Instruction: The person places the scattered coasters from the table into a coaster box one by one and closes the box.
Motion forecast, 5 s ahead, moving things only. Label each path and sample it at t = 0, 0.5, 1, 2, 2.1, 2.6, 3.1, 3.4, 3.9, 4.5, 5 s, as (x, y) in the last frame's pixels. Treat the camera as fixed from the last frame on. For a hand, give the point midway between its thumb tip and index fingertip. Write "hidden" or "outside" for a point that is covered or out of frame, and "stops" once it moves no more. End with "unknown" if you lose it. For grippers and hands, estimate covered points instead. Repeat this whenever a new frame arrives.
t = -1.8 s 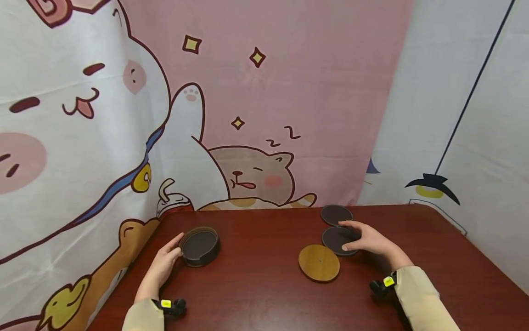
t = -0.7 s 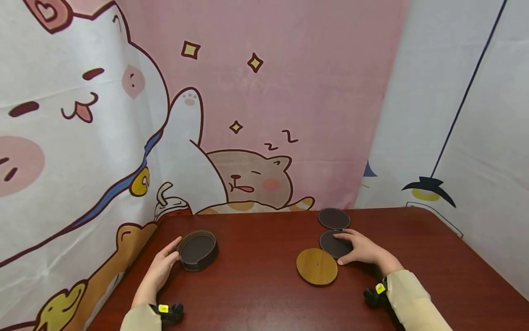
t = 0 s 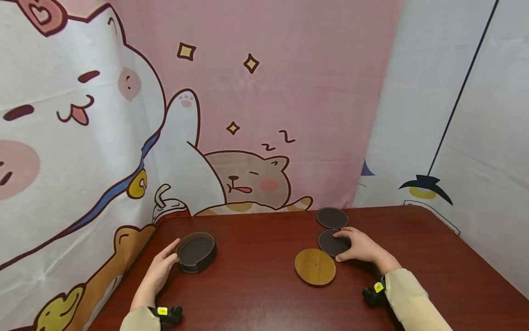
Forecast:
dark round coaster: (335, 243) (333, 232) (325, 226) (274, 230) (270, 231) (242, 228) (217, 233) (209, 238) (202, 244) (193, 249) (195, 249)
right hand: (341, 248) (339, 236) (331, 231) (280, 235) (275, 236) (247, 234) (223, 238) (215, 242) (208, 247) (209, 243) (249, 224)

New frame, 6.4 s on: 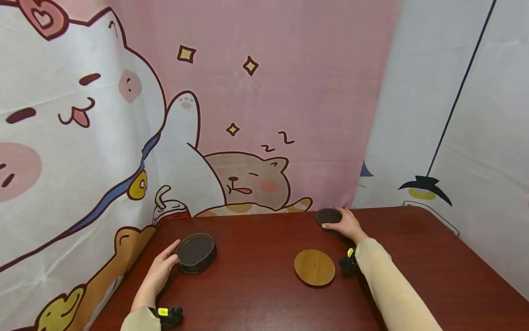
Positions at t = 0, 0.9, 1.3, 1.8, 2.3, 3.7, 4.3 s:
dark round coaster: (331, 218) (329, 218) (330, 218) (319, 210) (306, 210) (244, 227) (217, 240)
right hand: (336, 216) (334, 220) (335, 219) (323, 212) (309, 214) (248, 231) (220, 242)

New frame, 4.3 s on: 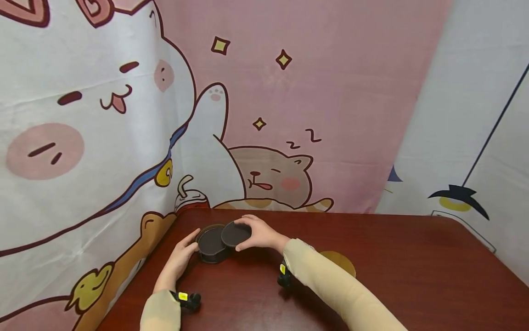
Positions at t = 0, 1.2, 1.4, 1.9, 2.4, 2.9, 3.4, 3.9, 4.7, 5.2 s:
dark round coaster: (236, 234) (214, 238) stops
round wooden lid: (339, 263) (339, 263) (339, 263) (339, 263) (339, 263) (339, 263) (339, 263) (338, 270) (339, 265) (341, 243)
right hand: (241, 236) (233, 239) (235, 245) (243, 250) (305, 246) (339, 257) (341, 270) (339, 272) (340, 267) (342, 248)

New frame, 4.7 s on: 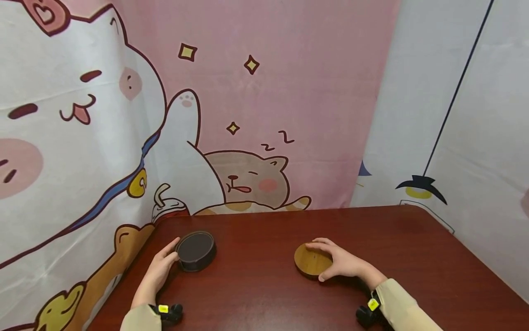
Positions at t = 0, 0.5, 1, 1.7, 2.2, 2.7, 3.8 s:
round wooden lid: (314, 259) (315, 239) (312, 226) (282, 238) (251, 237) (221, 238) (193, 243)
right hand: (318, 261) (319, 243) (316, 231) (287, 242) (256, 241) (227, 240) (211, 241)

